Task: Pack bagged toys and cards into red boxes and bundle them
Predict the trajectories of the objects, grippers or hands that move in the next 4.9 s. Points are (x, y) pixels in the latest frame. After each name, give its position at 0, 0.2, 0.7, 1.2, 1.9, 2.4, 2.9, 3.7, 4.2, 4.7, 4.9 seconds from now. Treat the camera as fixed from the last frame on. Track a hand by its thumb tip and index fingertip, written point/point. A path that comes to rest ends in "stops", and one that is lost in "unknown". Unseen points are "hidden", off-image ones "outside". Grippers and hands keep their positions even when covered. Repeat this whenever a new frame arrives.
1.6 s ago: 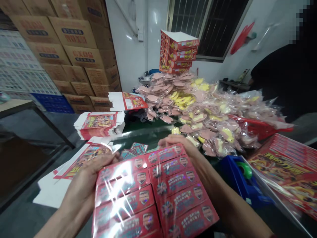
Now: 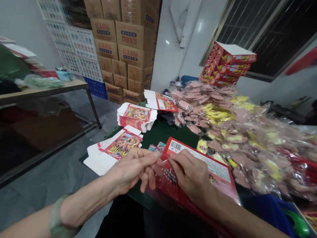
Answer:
plastic-wrapped bundle of red boxes: (198, 180) (198, 179) (197, 178) (196, 189) (199, 190) (201, 188) (197, 182) (202, 182) (199, 183) stops
left hand: (164, 153)/(164, 168) (170, 153)/(169, 169) (170, 157)/(169, 165) (174, 159)/(171, 169) (171, 162)/(171, 173) (171, 158)/(170, 162) (166, 159)/(171, 157) (167, 155)/(172, 156) (163, 146)/(166, 144) (230, 189)/(233, 194) (224, 189)/(227, 192)

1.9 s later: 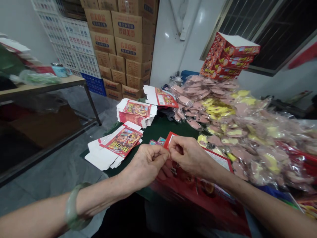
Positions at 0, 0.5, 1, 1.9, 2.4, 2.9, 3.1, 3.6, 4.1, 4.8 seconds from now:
plastic-wrapped bundle of red boxes: (199, 182) (201, 180) (197, 174) (203, 175) (199, 176) (197, 176) (199, 177) (200, 179) (205, 178) (203, 180)
left hand: (172, 156)/(172, 166) (172, 151)/(170, 155) (167, 153)/(172, 151) (168, 149)/(173, 150) (164, 140)/(167, 138) (230, 180)/(232, 185) (224, 180)/(226, 183) (237, 182)/(235, 181) (188, 175)/(181, 171) (177, 151)/(169, 162)

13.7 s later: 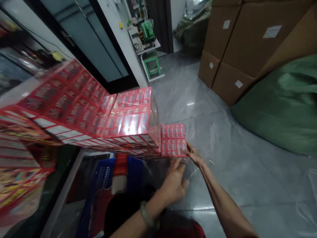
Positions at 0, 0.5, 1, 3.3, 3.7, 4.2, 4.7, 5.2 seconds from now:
plastic-wrapped bundle of red boxes: (52, 99) (52, 99) (11, 87) hidden hidden hidden hidden hidden
plastic-wrapped bundle of red boxes: (174, 140) (167, 162) (167, 162) hidden hidden hidden hidden hidden
double stack of red boxes: (17, 175) (17, 175) (17, 175) (17, 175) (63, 152) (9, 149) hidden hidden
left hand: (188, 185)/(189, 168) outside unknown
right hand: (182, 150)/(182, 141) (125, 98)/(137, 96) (15, 75)/(31, 83) outside outside outside unknown

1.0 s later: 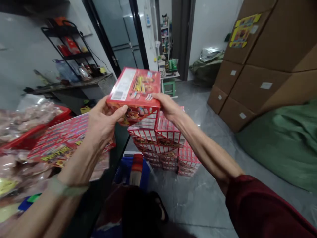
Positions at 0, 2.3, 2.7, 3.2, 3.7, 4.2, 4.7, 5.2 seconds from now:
double stack of red boxes: (64, 142) (64, 142) (103, 138) (96, 125) hidden hidden hidden hidden
clear plastic bag: hidden (85, 176) (85, 176) (85, 176) (85, 176) (85, 176) (100, 171) (35, 216)
right hand: (152, 93)/(147, 95) (89, 163)/(94, 165) (89, 152)/(89, 156) (77, 150)/(77, 152) unknown

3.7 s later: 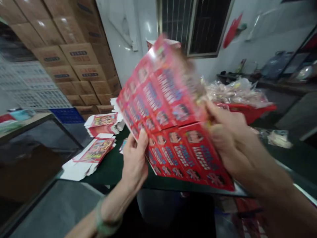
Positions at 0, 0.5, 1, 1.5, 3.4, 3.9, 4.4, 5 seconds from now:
double stack of red boxes: (171, 119) (131, 158) (141, 154) stops
clear plastic bag: (255, 158) (255, 158) (253, 166) (265, 159) hidden hidden (198, 143) (141, 170)
blue tape dispenser with green roll: (227, 147) (227, 147) (227, 147) (227, 147) hidden (257, 155) (254, 159) (254, 159)
left hand: (147, 130)/(150, 126) (142, 186)/(152, 201) unknown
right hand: (186, 133)/(186, 106) (135, 166)/(138, 147) (267, 173)/(274, 175) (291, 182)/(280, 176) unknown

